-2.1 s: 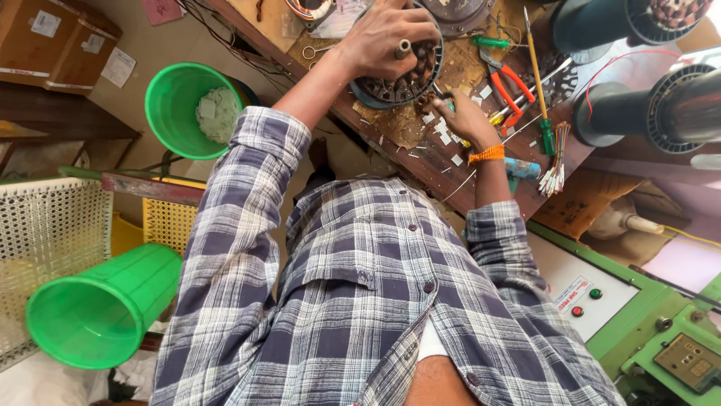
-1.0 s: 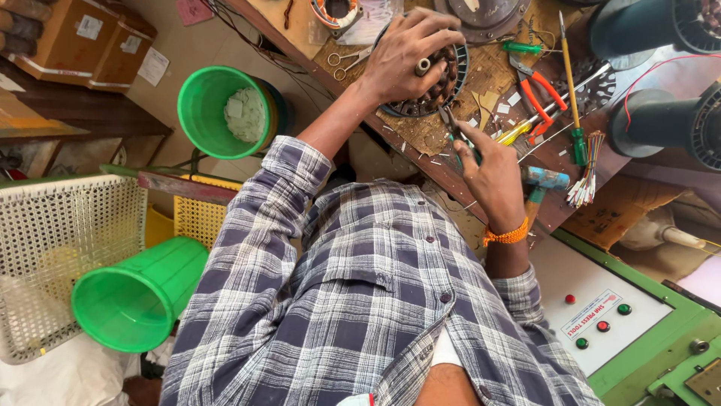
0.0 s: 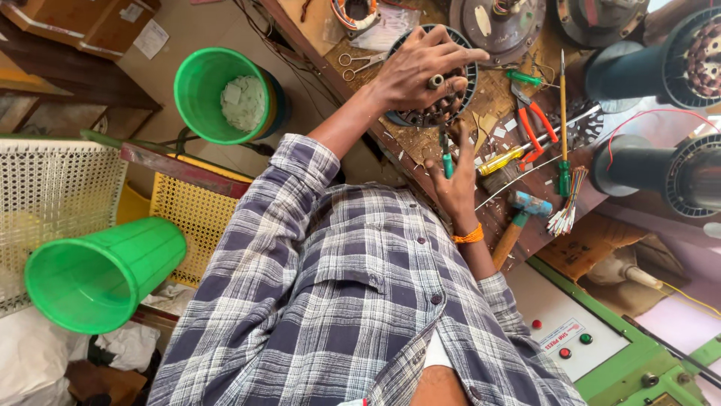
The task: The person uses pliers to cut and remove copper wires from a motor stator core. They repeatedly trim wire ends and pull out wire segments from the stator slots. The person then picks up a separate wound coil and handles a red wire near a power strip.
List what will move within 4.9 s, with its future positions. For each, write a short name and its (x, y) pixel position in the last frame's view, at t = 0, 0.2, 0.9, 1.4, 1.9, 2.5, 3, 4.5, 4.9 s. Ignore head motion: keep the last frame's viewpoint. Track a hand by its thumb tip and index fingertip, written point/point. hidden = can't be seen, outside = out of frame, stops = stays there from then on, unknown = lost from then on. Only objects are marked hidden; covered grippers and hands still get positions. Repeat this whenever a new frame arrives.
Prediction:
teal-handled long-nose pliers: (446, 152) (445, 147) (445, 142) (450, 138) (443, 143) (431, 144) (461, 160) (458, 149) (444, 139)
left hand: (466, 84)/(482, 52) (468, 85)/(486, 43) (461, 59)/(459, 47) (469, 68)/(459, 54) (464, 69)/(456, 53) (441, 70)/(458, 52) (461, 83)/(461, 61) (462, 80)/(465, 70) (466, 81)/(468, 63)
right hand: (427, 159)/(459, 124) (434, 155)/(445, 151) (431, 154)/(430, 157) (443, 148)/(446, 124) (440, 155)/(427, 146) (434, 143)/(433, 138) (449, 168)/(459, 165) (453, 156)/(457, 131) (445, 152)/(451, 131)

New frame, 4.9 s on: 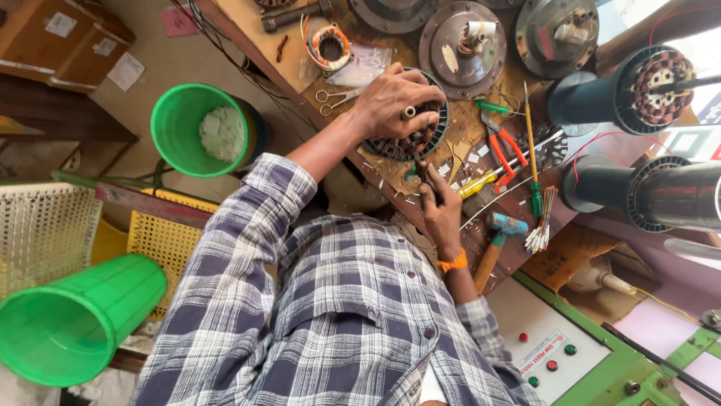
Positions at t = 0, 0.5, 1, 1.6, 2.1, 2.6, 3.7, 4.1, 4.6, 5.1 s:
teal-handled long-nose pliers: (421, 170) (427, 172) (423, 172) (426, 174) (421, 174) (418, 168) (413, 167) (449, 196) (428, 172) (445, 178)
left hand: (438, 118)/(439, 101) (442, 119)/(434, 108) (441, 108)/(433, 105) (445, 113)/(433, 102) (439, 110)/(436, 101) (432, 102)/(432, 101) (438, 103)/(435, 100) (427, 97)/(420, 75) (438, 106)/(432, 99) (434, 115)/(433, 102)
right hand: (423, 183)/(427, 163) (414, 185)/(429, 161) (408, 186)/(402, 191) (414, 193)/(411, 174) (430, 178)/(405, 178) (405, 178)/(405, 183) (409, 181)/(415, 182) (430, 198)/(437, 206) (432, 160)/(434, 148) (454, 190)/(457, 171)

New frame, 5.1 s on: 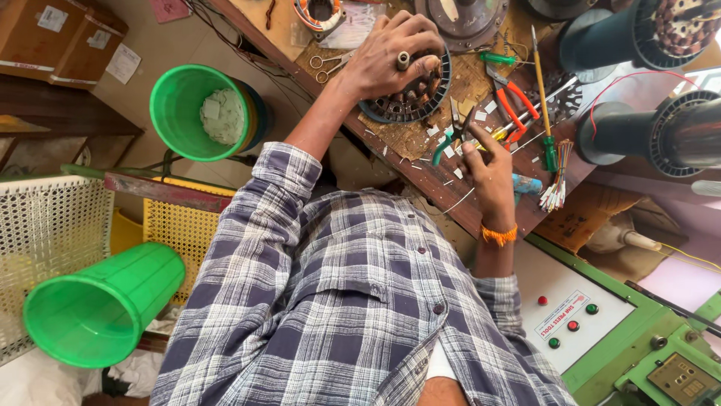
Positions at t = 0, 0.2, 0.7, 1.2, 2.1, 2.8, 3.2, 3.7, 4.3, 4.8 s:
teal-handled long-nose pliers: (453, 134) (443, 135) (438, 138) (437, 140) (421, 146) (433, 141) (430, 133) (428, 136) (440, 135) (437, 132)
right hand: (463, 146)/(465, 127) (450, 150)/(452, 127) (433, 144)/(437, 118) (428, 139)/(440, 113) (405, 153)/(406, 161) (429, 162)/(420, 143) (434, 146)/(410, 130) (414, 149)/(420, 163) (425, 149)/(422, 136) (448, 145)/(419, 127)

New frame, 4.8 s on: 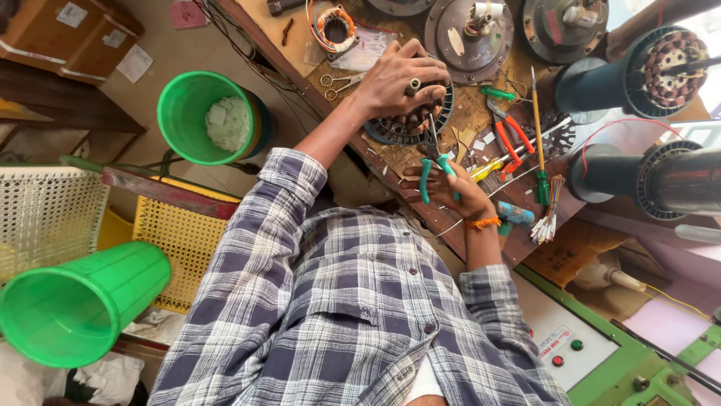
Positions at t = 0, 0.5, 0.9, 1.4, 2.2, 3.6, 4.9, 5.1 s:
teal-handled long-nose pliers: (436, 160) (418, 161) (414, 163) (415, 162) (428, 166) (424, 161) (419, 168) (421, 170)
left hand: (444, 94)/(445, 79) (430, 99)/(437, 81) (427, 93)/(436, 81) (437, 94)/(441, 81) (445, 99)/(447, 91) (444, 93)/(444, 84) stops
right hand: (445, 173)/(419, 153) (437, 161)/(403, 160) (414, 167)/(406, 180) (398, 167)/(400, 176) (427, 177)/(411, 165) (414, 179)/(414, 161) (407, 181)/(414, 154) (416, 184)/(406, 164)

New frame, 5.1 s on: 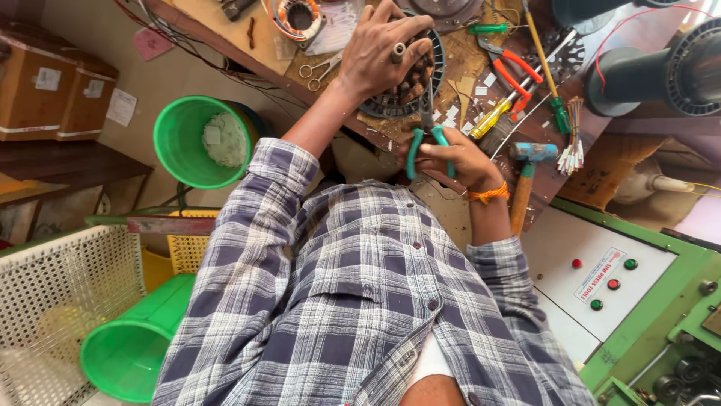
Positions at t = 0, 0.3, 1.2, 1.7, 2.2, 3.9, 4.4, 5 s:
teal-handled long-nose pliers: (428, 132) (431, 130) (428, 115) (441, 138) (485, 120) (451, 125) (472, 145) (503, 153)
round motor stator core with shaft on dark stand: (398, 69) (398, 69) (396, 65) (396, 67) (404, 65) (411, 65) (413, 69) (414, 72)
left hand: (429, 43)/(425, 20) (428, 41)/(423, 25) (426, 37)/(421, 19) (430, 41)/(424, 25) (438, 39)/(428, 25) (446, 53)/outside (448, 59)/(431, 32) (449, 60)/(428, 45)
right hand: (426, 148)/(411, 130) (435, 136)/(420, 135) (423, 126)/(424, 108) (456, 137)/(425, 117) (477, 126)/(476, 97) (477, 138)/(474, 102) (482, 138)/(486, 106) (492, 136)/(485, 101)

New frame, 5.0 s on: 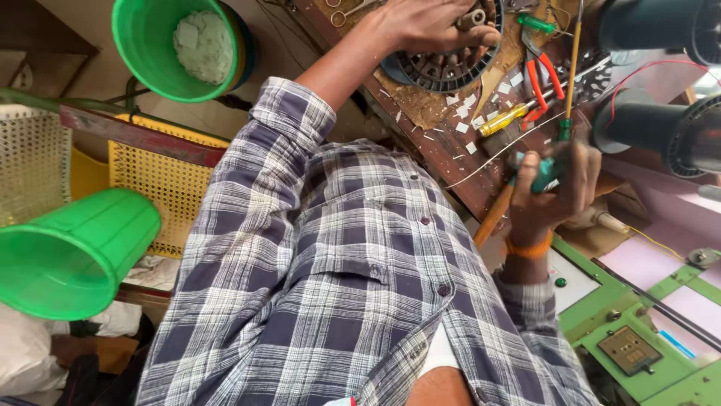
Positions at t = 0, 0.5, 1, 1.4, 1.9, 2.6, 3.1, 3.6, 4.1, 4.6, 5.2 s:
teal-handled long-nose pliers: (543, 169) (484, 121) (525, 131) (505, 81) (494, 90) (494, 90) (494, 90) (494, 90) (494, 90) (494, 90) hidden
small stator with orange and white wound coil: outside outside outside outside outside (241, 32) (229, 251) (182, 287) (164, 299) (231, 324) (243, 305)
round motor stator core with shaft on dark stand: (448, 43) (453, 47) (462, 34) (453, 21) (453, 21) (453, 21) (453, 21) (453, 21) (453, 21) (453, 21) hidden
left hand: (491, 44)/(471, 18) (498, 44)/(476, 41) (479, 35)/outside outside outside (232, 45)/(229, 5) (260, 232)/(209, 230) (215, 255)/(169, 289) (161, 324)/(147, 315) (221, 335)/(224, 330) (246, 321)/(244, 323)
right hand: (509, 140)/(521, 103) (495, 144)/(502, 103) (501, 142)/(527, 105) (495, 89)/(523, 75) (471, 155)/(472, 151) (416, 118)/(409, 109) (248, 218)/(216, 194) (192, 269)/(174, 252) (144, 262)/(164, 267) (220, 329)/(234, 323) (210, 301)/(246, 294)

